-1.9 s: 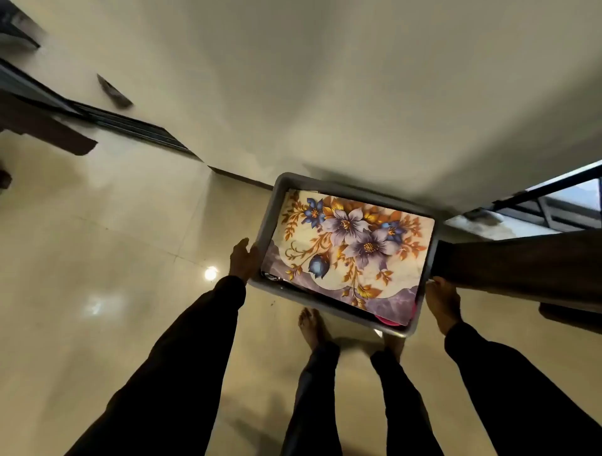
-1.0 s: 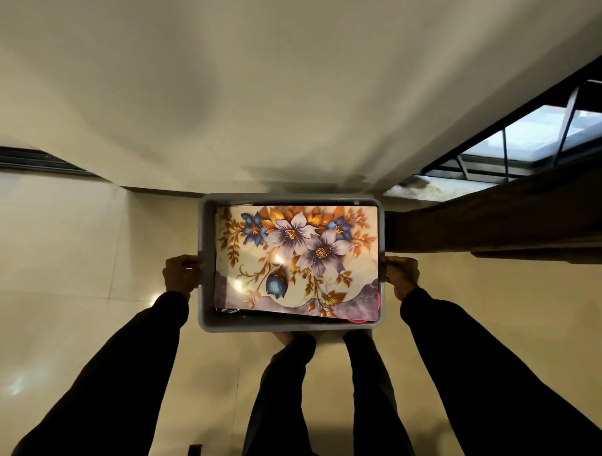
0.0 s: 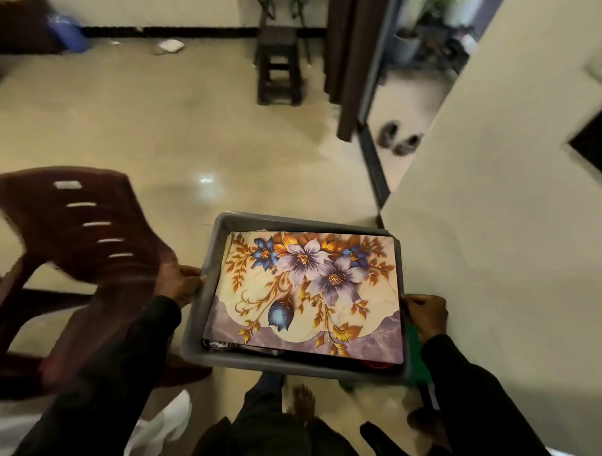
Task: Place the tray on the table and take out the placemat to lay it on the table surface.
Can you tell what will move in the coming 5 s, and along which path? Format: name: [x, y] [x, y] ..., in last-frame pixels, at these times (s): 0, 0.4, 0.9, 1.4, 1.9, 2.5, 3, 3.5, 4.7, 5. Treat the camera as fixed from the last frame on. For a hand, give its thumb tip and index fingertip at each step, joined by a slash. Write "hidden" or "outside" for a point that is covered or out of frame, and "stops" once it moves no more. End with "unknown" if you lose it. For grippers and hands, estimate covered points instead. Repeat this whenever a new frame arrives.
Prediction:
gray plastic tray: [301, 296] [163, 349] outside outside outside outside outside outside stops
floral placemat: [307, 293] [167, 336] outside outside outside outside outside outside outside outside
left hand: [205, 282]/[203, 278] [10, 424]/[1, 428] outside outside outside outside outside outside outside outside
right hand: [397, 294]/[400, 299] [264, 274]/[269, 269] [48, 373]/[39, 379] outside outside outside outside outside outside outside

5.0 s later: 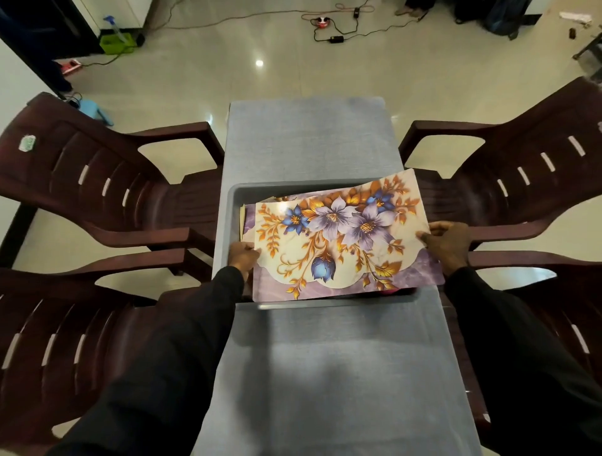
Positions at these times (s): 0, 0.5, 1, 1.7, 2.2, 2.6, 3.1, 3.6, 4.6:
floral placemat: [342, 240] [337, 247] [339, 352] [336, 408] [337, 409] [337, 404] [366, 422] [395, 411] [395, 390]
left hand: [259, 255]/[259, 251] [242, 261]/[242, 256] [232, 388]/[231, 385] [244, 450]/[242, 445] [251, 455]/[245, 439] outside/[276, 429] [345, 443]/[345, 378] outside/[379, 415] outside/[384, 455]
right hand: [417, 235]/[423, 233] [432, 236]/[439, 233] [436, 341]/[442, 337] [421, 412]/[432, 414] [371, 435]/[395, 415] outside/[380, 431] outside/[404, 443] outside/[433, 450] outside/[439, 455]

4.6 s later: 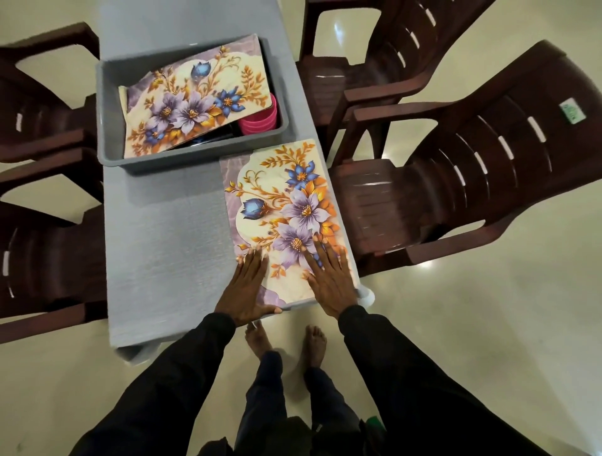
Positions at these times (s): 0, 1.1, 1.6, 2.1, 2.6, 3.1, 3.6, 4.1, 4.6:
floral placemat: [196, 97] [196, 97] [196, 97] [196, 97] [195, 95] [211, 98] [226, 94] [207, 83] [184, 147]
left hand: [285, 307]/[266, 256] [285, 304]/[268, 259] [273, 291]/[255, 249] [154, 193]/[154, 188] [122, 137]/[123, 133] [133, 141]/[140, 142] [149, 133]/[151, 129] [125, 114]/[123, 110] [85, 181]/[83, 176]
right hand: [307, 272]/[309, 246] [310, 275]/[313, 250] [306, 272]/[310, 250] [261, 177]/[264, 168] [254, 86]/[264, 87] [270, 80]/[274, 76] [285, 79]/[287, 73] [274, 65]/[281, 60] [251, 136]/[257, 128]

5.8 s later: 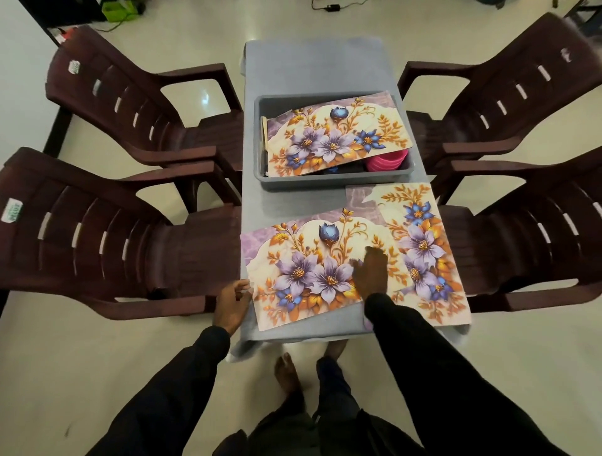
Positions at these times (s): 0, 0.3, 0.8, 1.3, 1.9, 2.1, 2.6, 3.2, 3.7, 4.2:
floral placemat: [318, 266] [315, 266] [309, 263] [302, 269] [301, 265] [294, 263] [295, 254] stops
left hand: [251, 291]/[251, 287] [256, 291]/[256, 283] [283, 303]/[270, 284] [297, 283]/[273, 248] [297, 310]/[288, 275] [280, 323]/[275, 286] [279, 337]/[269, 294] [266, 349]/[267, 311] [263, 348]/[266, 309] [261, 345]/[267, 308]
right hand: [355, 262]/[369, 253] [313, 280]/[340, 258] [315, 279]/[332, 257] [334, 294]/[328, 268] [305, 310]/[316, 284] [305, 316]/[308, 290] [307, 322]/[308, 288] [308, 340]/[301, 305] stops

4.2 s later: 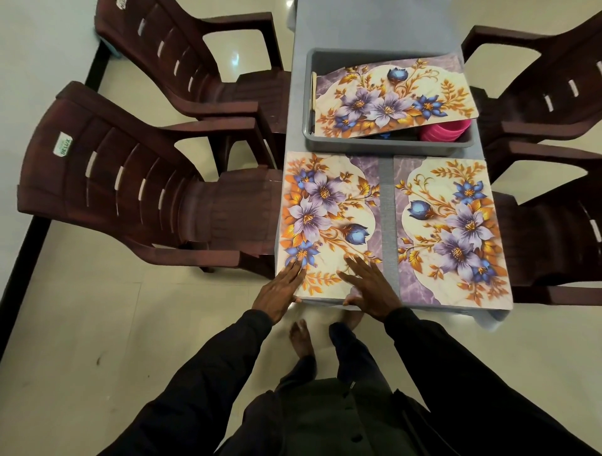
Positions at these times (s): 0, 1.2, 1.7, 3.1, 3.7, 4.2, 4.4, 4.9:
floral placemat: [330, 223] [328, 236] stops
floral placemat: [393, 99] [393, 99] [397, 95] [398, 102] [403, 102] [393, 88] [380, 95] [314, 162]
left hand: [293, 304]/[303, 269] [317, 217]/[317, 212] [331, 120]/[331, 122] [332, 122]/[329, 121] [337, 125]/[335, 124] [324, 103]/[318, 91] [307, 109]/[304, 105] [227, 169]/[227, 162]
right hand: [343, 302]/[339, 272] [394, 224]/[389, 220] [466, 117]/[460, 117] [481, 88]/[489, 83] [485, 95]/[492, 93] [482, 83]/[492, 72] [474, 90]/[476, 78] [402, 147]/[403, 148]

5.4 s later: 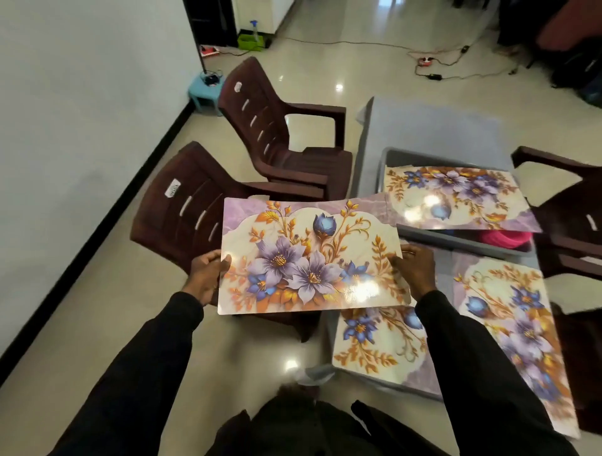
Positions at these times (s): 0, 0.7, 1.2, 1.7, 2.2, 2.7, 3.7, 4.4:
floral placemat: [312, 256] [162, 217] [84, 172] [105, 107] [139, 68] [185, 44] [283, 19] [342, 32]
left hand: [230, 261]/[231, 256] [77, 235]/[79, 232] outside/[1, 185] [39, 111]/[41, 107] [92, 62]/[94, 63] [152, 33]/[155, 36] [268, 6]/[271, 8] [343, 13]/[345, 15]
right hand: [387, 259]/[391, 253] [235, 206]/[243, 202] [150, 157]/[162, 156] [161, 106]/[170, 107] [181, 73]/[189, 76] [214, 51]/[220, 54] [296, 30]/[300, 35] [340, 49]/[342, 55]

